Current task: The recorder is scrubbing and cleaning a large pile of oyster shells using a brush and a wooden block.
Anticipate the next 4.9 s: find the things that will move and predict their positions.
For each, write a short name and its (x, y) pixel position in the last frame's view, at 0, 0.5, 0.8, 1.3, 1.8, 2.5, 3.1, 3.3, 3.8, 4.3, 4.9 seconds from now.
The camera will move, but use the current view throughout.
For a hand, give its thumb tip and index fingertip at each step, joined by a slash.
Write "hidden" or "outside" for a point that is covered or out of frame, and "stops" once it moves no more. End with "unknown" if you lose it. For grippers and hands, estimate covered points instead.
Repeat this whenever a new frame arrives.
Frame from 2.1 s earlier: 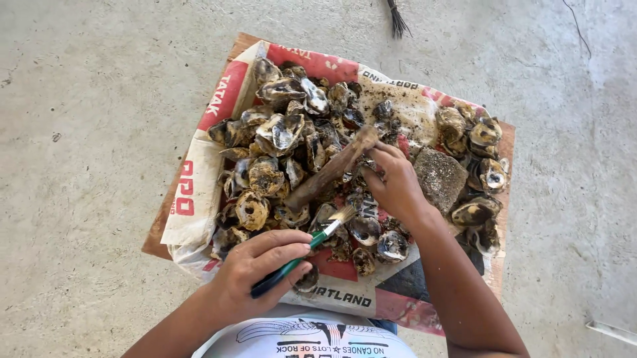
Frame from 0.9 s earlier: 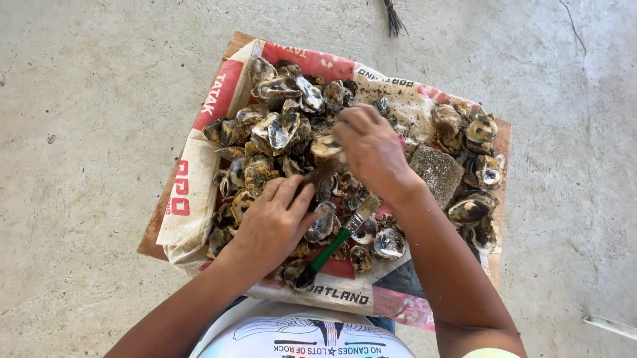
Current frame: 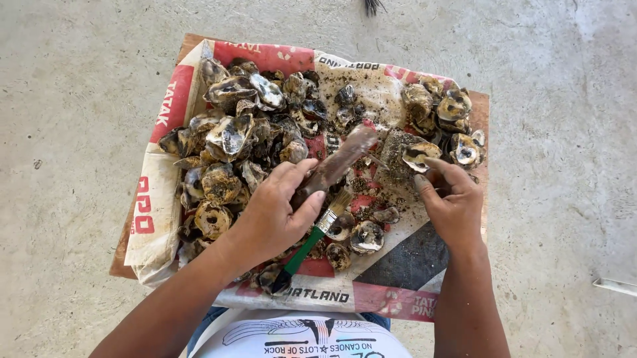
wooden stick: (335, 166) (376, 150) (383, 161) (389, 162) (396, 161) (386, 165) (405, 160) (386, 167) (394, 163) (406, 162) (386, 166)
oyster shell: (421, 156) (420, 158) (419, 165) (419, 169) (421, 167) (419, 169) (424, 171) (420, 169) stops
left hand: (318, 197)/(314, 161) (364, 184)/(355, 154) (371, 190)/(362, 154) (375, 193)/(366, 154) (382, 194)/(377, 152) (372, 195)/(368, 157) (386, 198)/(385, 152) (372, 197)/(368, 160) (377, 197)/(375, 154) (386, 201)/(386, 153) (371, 195)/(368, 158)
right hand: (419, 180)/(426, 163) (417, 176)/(441, 144) (414, 187)/(436, 152) (414, 185)/(432, 157) stops

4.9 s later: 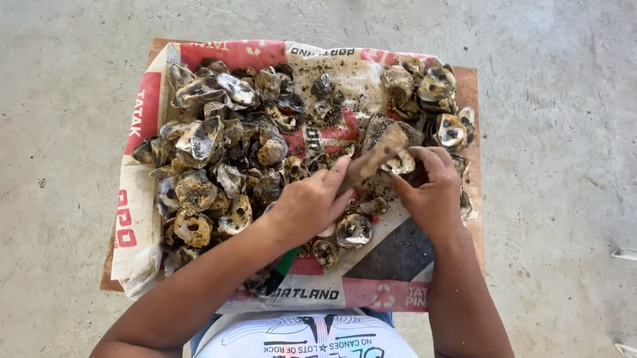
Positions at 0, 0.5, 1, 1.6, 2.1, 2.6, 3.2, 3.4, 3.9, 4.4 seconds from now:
green-handled paintbrush: (285, 264) (285, 264) (285, 264) (285, 264) (285, 264) (285, 264) (285, 264) (285, 264) (285, 264) (297, 241)
wooden stick: (370, 160) (372, 157) (383, 154) (371, 160) (373, 156) (383, 154) (381, 157) (379, 154) (352, 154) (282, 158)
oyster shell: (399, 162) (401, 160) (403, 162) (400, 161) (401, 160) (404, 161) (404, 161) (403, 160) (400, 156) (427, 153)
left hand: (350, 194)/(344, 156) (350, 194)/(346, 157) (359, 198)/(352, 151) (351, 193)/(347, 156) (354, 193)/(345, 152) (360, 199)/(352, 150) (358, 193)/(351, 155) (359, 196)/(350, 149) (337, 195)/(325, 148) (307, 244)/(288, 216)
right hand: (392, 177)/(412, 152) (394, 176)/(411, 150) (393, 173)/(411, 150) (393, 176)/(412, 149) (395, 176)/(414, 150) (392, 174)/(410, 148) (393, 175)/(411, 148) (394, 172)/(413, 147) (393, 176)/(418, 141) (421, 173)/(436, 143)

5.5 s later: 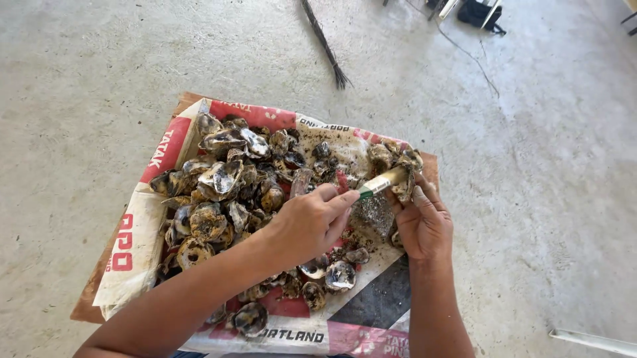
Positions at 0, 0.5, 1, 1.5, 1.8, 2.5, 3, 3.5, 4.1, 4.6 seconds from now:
green-handled paintbrush: (360, 195) (355, 208) (350, 193) (326, 174) (133, 222) (129, 212) (331, 210) (336, 215) (336, 211) (332, 220)
oyster shell: (406, 182) (391, 186) (393, 184) (397, 180) (399, 181) (388, 190) (387, 189) (378, 190) stops
left hand: (348, 213)/(355, 194) (343, 228)/(350, 207) (336, 214)/(345, 196) (327, 190)/(336, 169) (145, 244)/(124, 239) (141, 242)/(121, 246) (330, 227)/(333, 193) (332, 227)/(335, 210) (321, 222)/(333, 202) (329, 234)/(347, 212)
right hand: (419, 190)/(416, 174) (409, 197)/(400, 176) (410, 189)/(400, 178) (414, 182)/(406, 162) (414, 184)/(407, 165) (406, 193)/(391, 179) (402, 194)/(390, 179) (394, 195)/(388, 175) (394, 197)/(386, 177) (397, 198)/(390, 180)

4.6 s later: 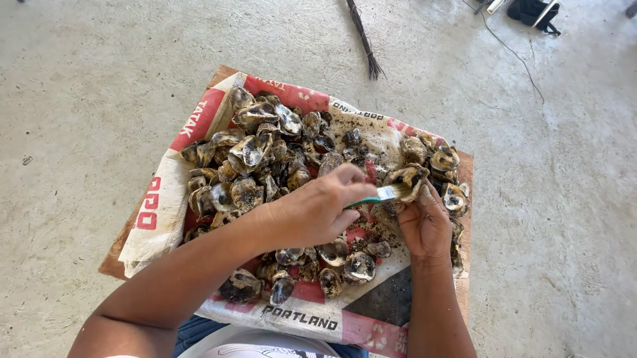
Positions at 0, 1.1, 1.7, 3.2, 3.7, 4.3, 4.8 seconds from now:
green-handled paintbrush: (368, 197) (366, 199) (364, 208) (359, 200) (357, 205) (363, 207) (361, 212)
oyster shell: (406, 183) (398, 183) (392, 187) (389, 189) (390, 190) (392, 188) (384, 187)
left hand: (355, 216)/(376, 197) (374, 211)/(376, 196) (371, 219)/(371, 209) (367, 211)/(368, 197) (366, 213)/(365, 200) (360, 217)/(373, 196) (369, 221)/(368, 205)
right hand: (423, 191)/(417, 173) (415, 191)/(405, 175) (411, 194)/(406, 177) (406, 196)/(403, 178) (409, 196)/(405, 176) (408, 193)/(401, 179) (403, 195)/(399, 180)

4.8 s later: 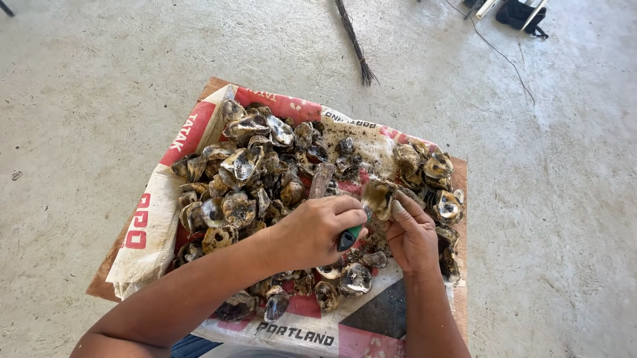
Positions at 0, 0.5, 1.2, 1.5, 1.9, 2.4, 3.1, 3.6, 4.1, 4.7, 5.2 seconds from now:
green-handled paintbrush: (356, 229) (356, 212) (339, 195) (361, 218) (368, 234) (360, 226) (361, 220) (361, 250) (365, 224) (363, 228) (362, 237)
oyster shell: (380, 198) (384, 198) (398, 199) (392, 207) (398, 210) (399, 210) (402, 208) (397, 208) (399, 207) (403, 207) (398, 215)
left hand: (364, 237)/(363, 221) (366, 221)/(366, 206) (350, 202)/(349, 189) (367, 235)/(368, 219) (370, 245)/(367, 237) (366, 241)/(368, 231) (368, 235)/(372, 219) (368, 262)/(368, 249) (373, 240)/(375, 223) (370, 244)/(369, 229) (365, 251)/(367, 239)
right hand: (399, 206)/(395, 191) (401, 207)/(396, 188) (412, 198)/(401, 184) (412, 199)/(391, 187) (417, 200)/(391, 187) (420, 204)/(393, 190) (428, 205)/(406, 197) (418, 207)/(396, 188) (418, 208)/(397, 183) (429, 198)/(397, 190) (423, 204)/(385, 190)

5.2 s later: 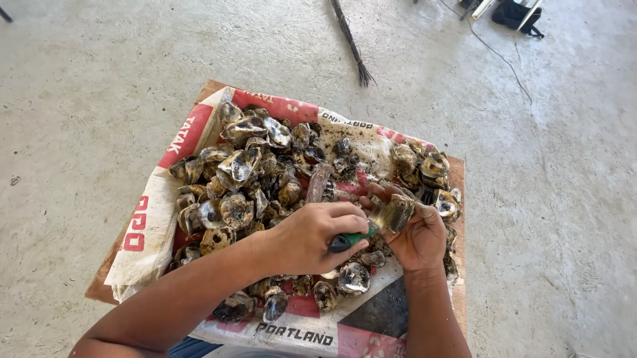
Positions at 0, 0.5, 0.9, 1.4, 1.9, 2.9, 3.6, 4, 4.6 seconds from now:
green-handled paintbrush: (362, 234) (358, 239) (360, 228) (347, 207) (349, 208) (365, 231) (360, 218) (350, 223) (324, 224)
oyster shell: (398, 212) (393, 210) (388, 211) (392, 212) (392, 206) (398, 217) (406, 226) (405, 225) (475, 174)
left hand: (365, 247)/(367, 235) (368, 253)/(369, 241) (373, 237)/(376, 227) (363, 216)/(363, 199) (362, 213)/(363, 207) (374, 242)/(374, 231) (366, 228)/(362, 218) (360, 232)/(357, 219) (336, 230)/(334, 218)
right hand: (422, 201)/(385, 187) (415, 198)/(384, 183) (411, 198)/(389, 191) (414, 203)/(390, 189) (413, 194)/(390, 190) (411, 201)/(385, 198) (424, 225)/(402, 211) (426, 219)/(402, 205) (480, 167)/(473, 161)

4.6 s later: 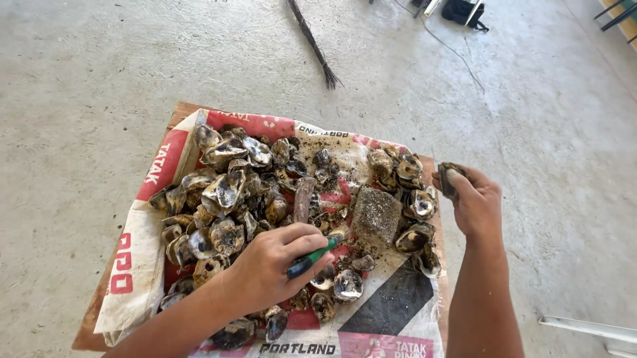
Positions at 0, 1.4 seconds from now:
green-handled paintbrush: (317, 255) (271, 238)
oyster shell: (450, 180) (426, 203)
left hand: (329, 260)/(325, 247) (282, 246)/(277, 228)
right hand: (454, 173)/(447, 167) (422, 214)/(439, 189)

